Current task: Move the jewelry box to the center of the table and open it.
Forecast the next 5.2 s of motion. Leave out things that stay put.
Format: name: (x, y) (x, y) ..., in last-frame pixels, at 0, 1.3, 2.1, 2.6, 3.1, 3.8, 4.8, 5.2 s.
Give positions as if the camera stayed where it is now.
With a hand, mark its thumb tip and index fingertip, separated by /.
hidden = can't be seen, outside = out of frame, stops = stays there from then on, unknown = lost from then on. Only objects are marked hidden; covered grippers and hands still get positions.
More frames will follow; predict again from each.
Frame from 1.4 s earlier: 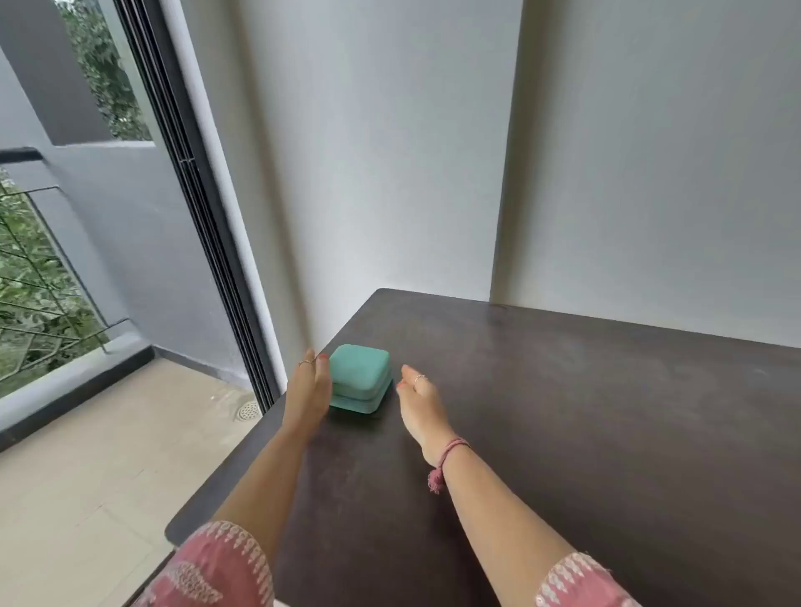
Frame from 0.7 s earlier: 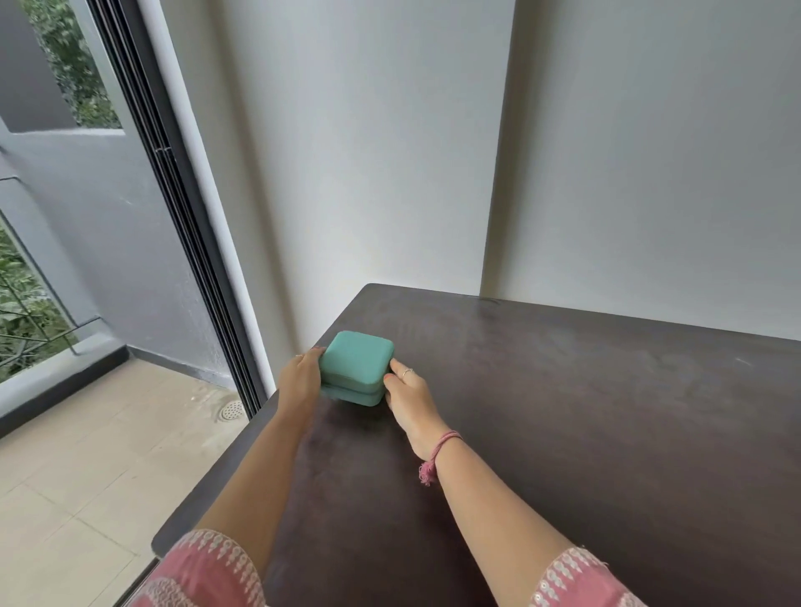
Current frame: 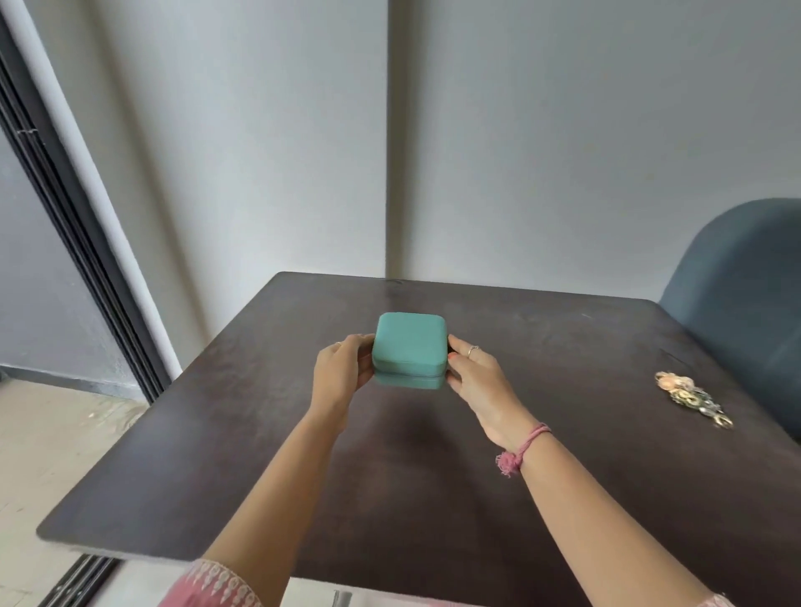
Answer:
teal jewelry box: (409, 349) (491, 446) stops
left hand: (361, 343)/(383, 339) (469, 450)/(434, 395) (495, 496)/(473, 401) (494, 497)/(474, 403) (493, 496)/(474, 403) (495, 497)/(473, 402) (487, 511)/(447, 488) (471, 482)/(460, 494)
right hand: (450, 360)/(431, 331) (547, 444)/(521, 413) (508, 409)/(494, 414) (512, 404)/(499, 410) (521, 402)/(506, 410) (545, 512)/(541, 500) (552, 433)/(552, 444) (514, 427)/(505, 398)

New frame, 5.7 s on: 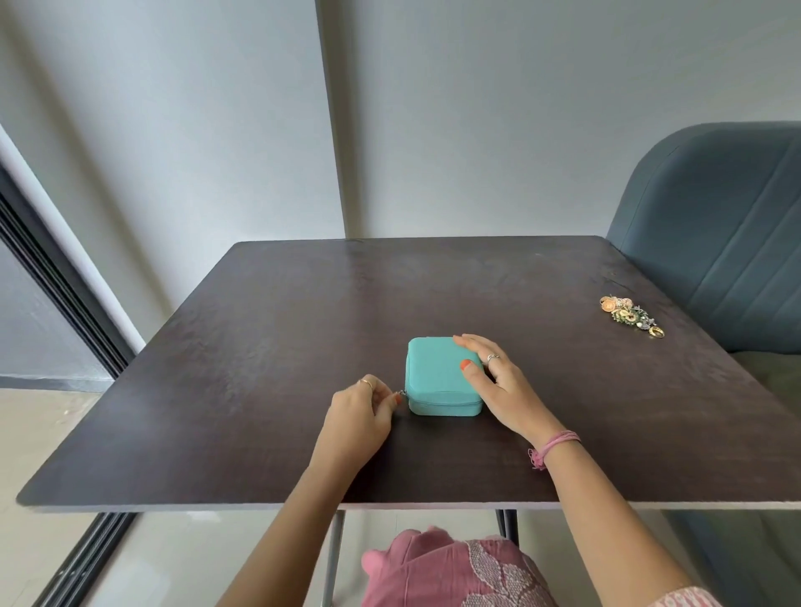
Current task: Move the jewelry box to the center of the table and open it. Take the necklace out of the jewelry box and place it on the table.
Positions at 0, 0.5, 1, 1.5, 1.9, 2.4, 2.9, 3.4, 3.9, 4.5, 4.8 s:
teal jewelry box: (443, 375) (443, 375) (444, 374) (444, 372) (444, 354) (443, 352) (443, 351) (444, 351) (435, 352) (425, 353) (427, 354)
gold necklace with ring pendant: hidden hidden hidden (452, 371) (452, 371) (452, 371) (453, 357) (454, 356) (444, 351) (449, 324) (492, 316)
left hand: (396, 392)/(390, 397) (401, 345)/(403, 346) (400, 338)/(400, 325) (393, 329)/(409, 332) (410, 349)/(411, 318) (410, 354)/(412, 302) (411, 356)/(414, 302) (409, 357)/(415, 304) (402, 355)/(405, 304) (395, 346)/(374, 304) (401, 312)/(390, 284)
right hand: (465, 363)/(453, 340) (465, 362)/(453, 338) (452, 392)/(454, 337) (469, 362)/(462, 331) (486, 288)/(463, 324) (478, 297)/(477, 335) (466, 312)/(470, 310) (467, 309)/(470, 320) (465, 290)/(467, 295) (459, 260)/(460, 260) (479, 240)/(476, 240)

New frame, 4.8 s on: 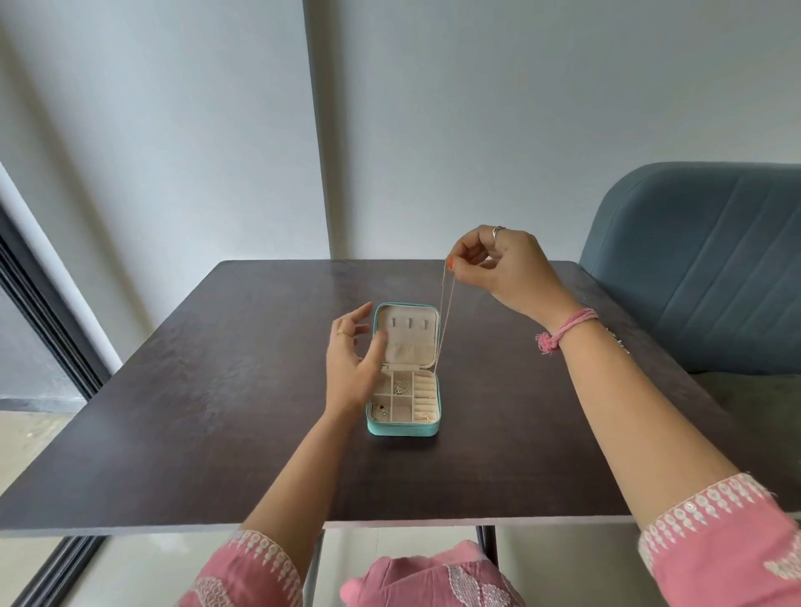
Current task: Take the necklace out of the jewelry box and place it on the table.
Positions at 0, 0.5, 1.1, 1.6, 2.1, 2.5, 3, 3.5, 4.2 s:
gold necklace with ring pendant: (441, 338) (491, 321) (503, 301) (526, 302) (533, 312) (539, 323) (526, 339) (518, 355) (490, 393)
left hand: (382, 332)/(372, 305) (464, 287)/(465, 273) (471, 336)/(476, 335) (484, 359)/(485, 357) (495, 382)/(499, 374) (497, 401)/(499, 389) (480, 419)/(482, 409) (482, 437)/(480, 433) (486, 461)/(491, 462)
right hand: (455, 266)/(451, 266) (477, 235)/(478, 233) (505, 207)/(505, 204) (535, 200)/(531, 203) (555, 204)/(557, 207) (558, 222)/(562, 216) (534, 250)/(529, 238) (520, 277)/(519, 268) (469, 336)/(463, 338)

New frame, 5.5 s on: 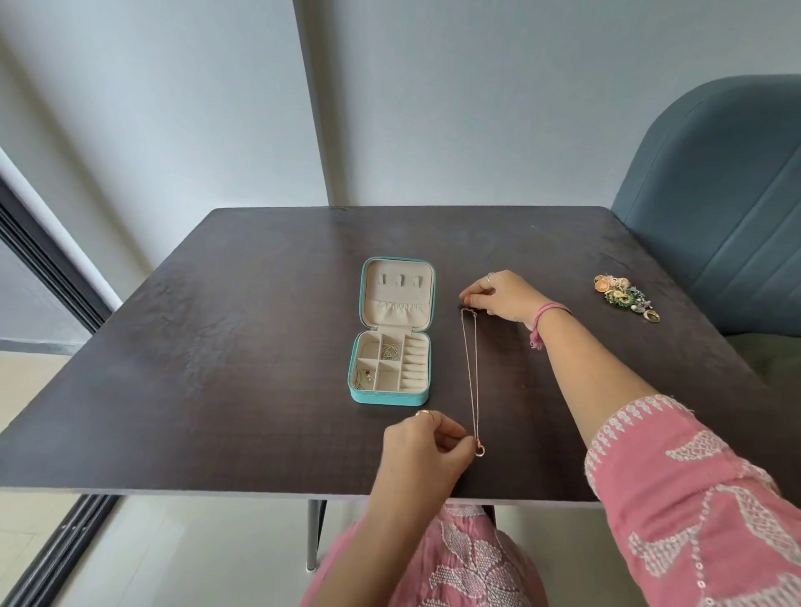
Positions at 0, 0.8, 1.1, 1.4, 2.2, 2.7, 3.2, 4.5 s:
silver necklace with small drop pendant: (390, 352) (390, 352) (387, 352) (388, 346) (411, 310) (424, 331) (417, 322) (493, 254)
left hand: (472, 429)/(467, 430) (378, 389)/(359, 375) (378, 387)/(360, 376) (373, 382)/(355, 370) (397, 295)/(403, 283) (407, 258)/(416, 258) (411, 243)/(407, 223) (475, 335)/(479, 328)
right hand: (468, 300)/(461, 299) (390, 336)/(392, 343) (397, 338)/(401, 350) (389, 331)/(391, 340) (417, 268)/(416, 272) (415, 276)/(401, 257) (418, 261)/(407, 249) (538, 107)/(526, 107)

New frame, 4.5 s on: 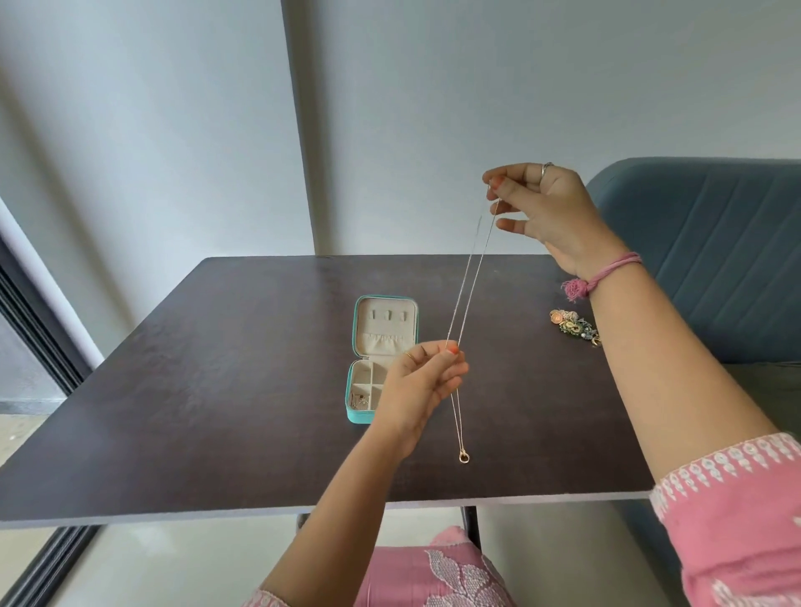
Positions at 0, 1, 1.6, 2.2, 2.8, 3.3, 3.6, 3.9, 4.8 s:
silver necklace with small drop pendant: (468, 283) (491, 395) (490, 400) (490, 400) (482, 407) stops
thin silver necklace with sparkly pendant: (359, 398) (359, 398) (359, 398) (359, 398) hidden hidden hidden hidden (358, 372)
left hand: (457, 351)/(459, 346) (508, 444)/(507, 436) (506, 448)/(503, 449) (498, 447)/(496, 448) (397, 415)/(367, 378) (385, 414)/(352, 389) (380, 418)/(353, 391) (381, 417)/(353, 390) (354, 393)/(350, 363)
right hand: (493, 181)/(484, 180) (474, 341)/(470, 346) (472, 346)/(468, 347) (471, 347)/(469, 347) (440, 317)/(434, 318) (369, 381)/(375, 395) (365, 374)/(362, 376) (367, 376)/(364, 376) (358, 352)/(360, 358)

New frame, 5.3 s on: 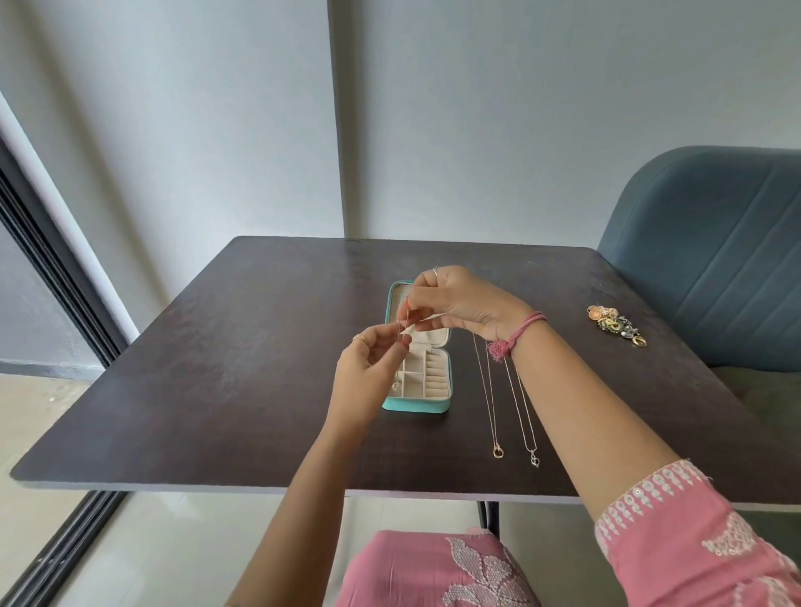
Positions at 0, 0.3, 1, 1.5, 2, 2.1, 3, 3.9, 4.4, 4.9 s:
thin silver necklace with sparkly pendant: (407, 333) (416, 338) (418, 312) (409, 284) (453, 245) (451, 243) (466, 292) (457, 282) (456, 300) (463, 317)
left hand: (402, 342)/(405, 328) (400, 313)/(410, 306) (417, 256)/(416, 250) (391, 227)/(388, 208) (366, 275)/(380, 259) (375, 282)/(392, 272) (444, 357)/(459, 323) (431, 355)/(435, 311) (432, 389)/(447, 348) (422, 389)/(435, 366)
right hand: (404, 305)/(409, 305) (418, 276)/(420, 271) (440, 283)/(425, 264) (419, 301)/(415, 322) (475, 214)/(465, 218) (478, 211)/(463, 206) (459, 222)/(434, 208) (485, 200)/(456, 214) (475, 229)/(465, 221) (500, 256)/(478, 259)

